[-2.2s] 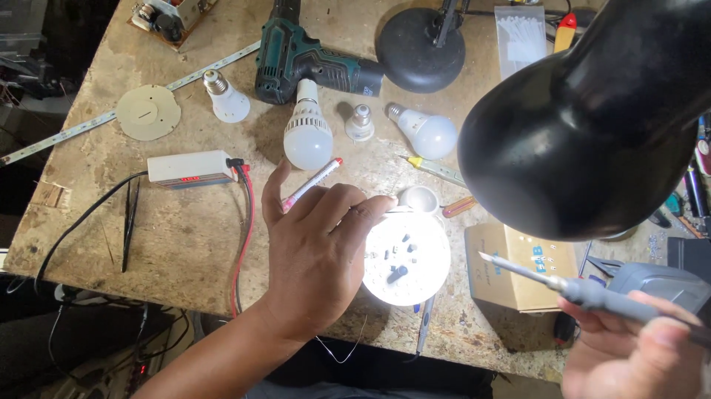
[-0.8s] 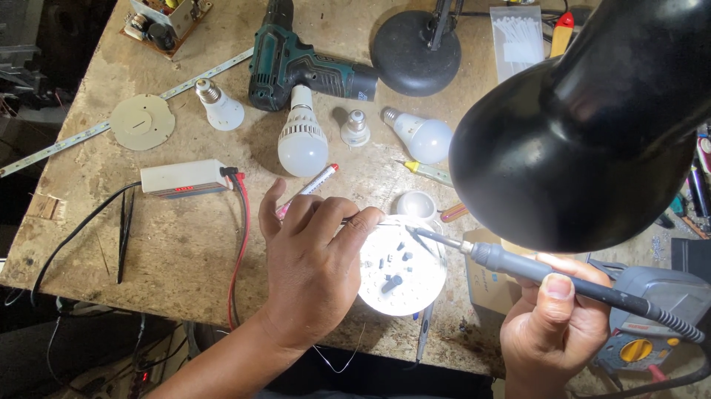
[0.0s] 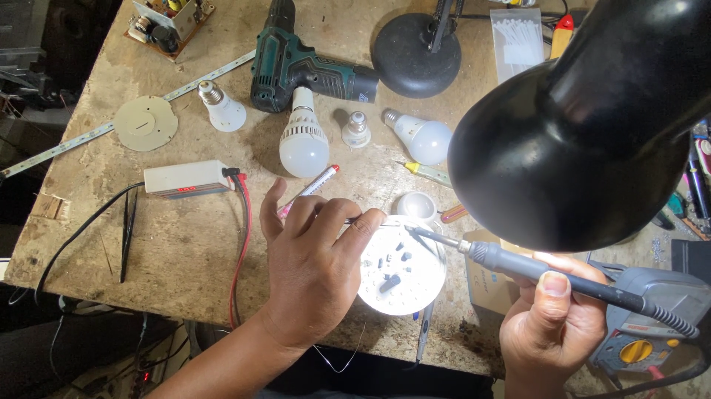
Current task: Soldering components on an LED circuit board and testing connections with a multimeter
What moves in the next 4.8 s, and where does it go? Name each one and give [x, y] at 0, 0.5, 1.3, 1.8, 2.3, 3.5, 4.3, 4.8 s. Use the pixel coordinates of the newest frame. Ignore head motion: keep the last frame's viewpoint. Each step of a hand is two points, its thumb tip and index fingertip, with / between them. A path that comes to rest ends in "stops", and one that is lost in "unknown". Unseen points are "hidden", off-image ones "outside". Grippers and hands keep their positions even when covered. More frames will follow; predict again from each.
grey soldering iron: [520, 264] [520, 264] [519, 262] [520, 262] [520, 262] [532, 264] [545, 268] [658, 361]
silver curved tweezers: [383, 224] [383, 225] [380, 225] [381, 227] [381, 228] [376, 229] [357, 223] [336, 294]
left hand: [354, 225]/[379, 216] [355, 227]/[380, 216] [357, 229]/[380, 216] [358, 223]/[378, 217] [360, 223]/[379, 216] [365, 222]/[379, 214] [354, 216]/[361, 206] [372, 322]/[353, 255]
right hand: [556, 278]/[543, 261] [557, 277]/[542, 261] [555, 275]/[540, 260] [556, 275]/[540, 258] [555, 274]/[542, 258] [569, 278]/[556, 262] [583, 286]/[575, 266] outside/[687, 366]

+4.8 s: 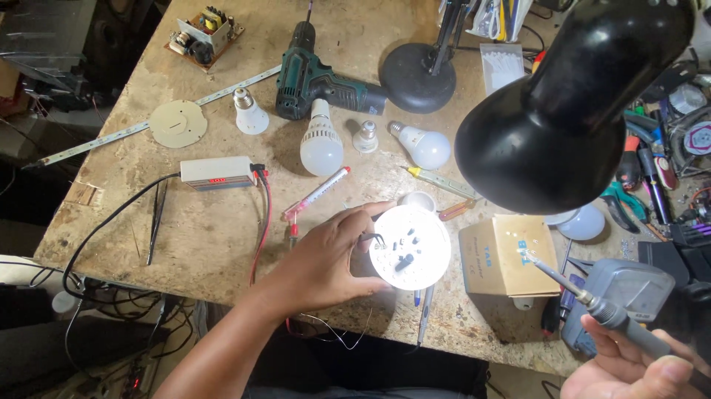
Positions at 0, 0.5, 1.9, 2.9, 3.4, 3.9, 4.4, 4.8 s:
grey soldering iron: [624, 325] [632, 331] [643, 329] [566, 343] [502, 369] [450, 361] [439, 354] [434, 353]
white bulb body with round LED board: [410, 247] [428, 262] [410, 267] stops
silver curved tweezers: [374, 239] [392, 284] [336, 227] [308, 201] stops
thin solder wire: [347, 346] [347, 346] [347, 346] [349, 288] [350, 255] [359, 251] [364, 255] [370, 258]
left hand: [386, 292]/[372, 232] [426, 321]/[407, 233] [341, 231]/[331, 204] [366, 334]/[361, 324] [333, 265]/[338, 244] [352, 261]/[347, 257] [356, 271]/[367, 241] [357, 268]/[360, 255]
right hand: [686, 366]/[648, 330] [689, 372]/[662, 338] [699, 378]/[674, 339] [591, 374]/[606, 353] outside/[523, 364] outside/[468, 376] outside/[455, 362] outside/[452, 378]

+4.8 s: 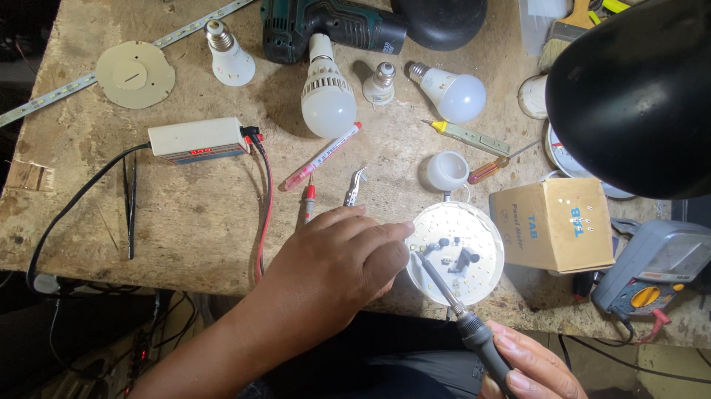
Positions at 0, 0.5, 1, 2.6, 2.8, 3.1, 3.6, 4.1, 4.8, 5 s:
grey soldering iron: [484, 347] [482, 346] [481, 345] hidden hidden [628, 338] [607, 300] [610, 307] [586, 315] [580, 311]
white bulb body with round LED board: [454, 254] [454, 254] [454, 254] [457, 249] [457, 243] [456, 242] [450, 253] [478, 260] stops
thin solder wire: [413, 250] [413, 249] hidden [406, 265] [409, 242] [413, 207] [431, 198] [416, 186] [483, 229] [479, 229]
left hand: [395, 261]/[400, 246] [397, 263]/[397, 255] [394, 263]/[395, 257] [456, 304]/[390, 277] [422, 259]/[388, 266] [414, 217]/[402, 227] [429, 205]/[430, 203] [411, 199]/[407, 221] [482, 232]/[478, 230] [474, 234]/[471, 230]
right hand: outside/[511, 378] [482, 379]/[508, 371] [483, 374]/[507, 369] unknown

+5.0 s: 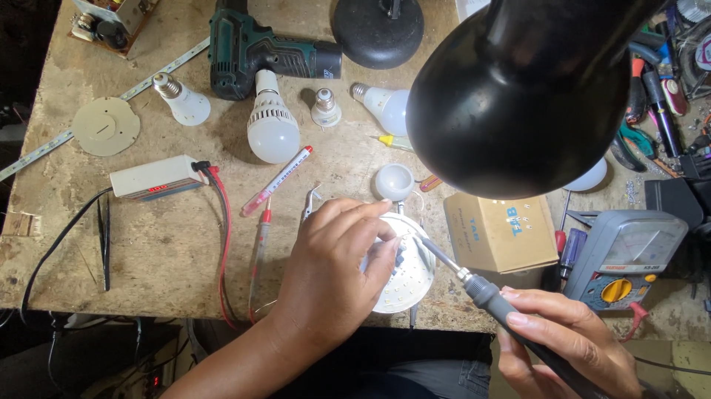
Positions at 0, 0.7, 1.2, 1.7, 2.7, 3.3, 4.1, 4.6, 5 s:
grey soldering iron: [502, 309] [500, 307] [496, 307] [495, 310] [576, 338] outside outside stops
thin solder wire: [401, 236] hidden hidden hidden hidden hidden [343, 363] stops
red-tipped test probe: [260, 250] [260, 250] [260, 250] [260, 250] [260, 250] [260, 250] [260, 250] [269, 238] [216, 352]
black-tipped test probe: [413, 316] [413, 316] [413, 316] [413, 316] [413, 316] [413, 316] [413, 316] [424, 302] [477, 348]
left hand: [392, 241]/[387, 239] [397, 248]/[396, 233] [394, 251]/[395, 235] [396, 249]/[393, 240] [390, 241]/[386, 233] [338, 228]/[333, 221] outside/[365, 387] [274, 257]/[268, 239] [217, 335]/[231, 308]
right hand: [499, 331]/[511, 315] [498, 329]/[511, 316] [495, 327]/[505, 316] [495, 324]/[505, 315] [577, 364]/[604, 339] outside [679, 270]/[680, 265] [419, 298]/[426, 278] [472, 347]/[456, 324]

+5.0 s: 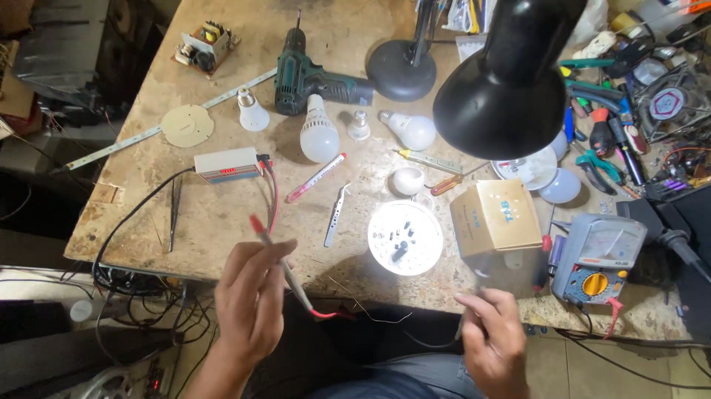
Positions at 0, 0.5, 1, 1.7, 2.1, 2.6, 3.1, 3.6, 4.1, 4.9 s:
red-tipped test probe: [282, 266] [322, 247] [347, 227] [335, 220] [348, 222] [351, 221] [349, 223] [346, 223] [346, 223] [342, 228]
black-tipped test probe: [474, 297] [474, 270] [473, 233] [458, 231] [463, 226] [463, 227] [458, 227] [453, 226] [451, 226] [447, 234]
left hand: [278, 263]/[291, 242] [336, 246]/[344, 227] [369, 232]/[370, 216] [357, 225]/[364, 214] [370, 227]/[371, 214] [371, 227]/[374, 216] [373, 228]/[374, 215] [369, 229]/[372, 217] stops
right hand: [470, 313]/[458, 294] [462, 284]/[472, 256] [448, 243]/[451, 232] [447, 240]/[450, 233] [440, 236]/[441, 229] [441, 238]/[440, 232] [438, 236]/[437, 232] [437, 237]/[438, 232] [438, 237]/[437, 231] [434, 233]/[435, 227]

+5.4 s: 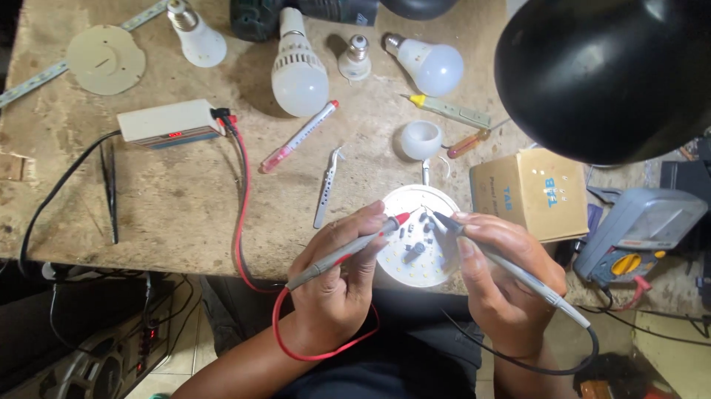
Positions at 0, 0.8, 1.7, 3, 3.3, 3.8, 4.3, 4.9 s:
white bulb body with round LED board: [419, 236] [419, 236] [419, 236] [418, 237] [417, 235] [412, 226] stops
red-tipped test probe: [345, 252] [350, 251] [359, 251] [315, 280] [323, 229] [347, 189] [284, 213] [282, 210]
black-tipped test probe: [512, 268] [512, 267] [503, 266] [473, 252] [461, 259] [455, 262] [420, 280] [339, 246]
left hand: [377, 244]/[378, 222] [386, 240]/[381, 218] [390, 236]/[385, 216] [335, 276]/[336, 237] [345, 228]/[352, 192] [369, 185]/[378, 158] [302, 217]/[309, 181] [278, 232]/[292, 210]
right hand: [466, 239]/[468, 230] [465, 238]/[466, 229] [459, 234]/[460, 225] [406, 296]/[456, 236] [382, 288]/[453, 234] [396, 275]/[450, 243] [404, 289]/[414, 282] [342, 259]/[330, 233]

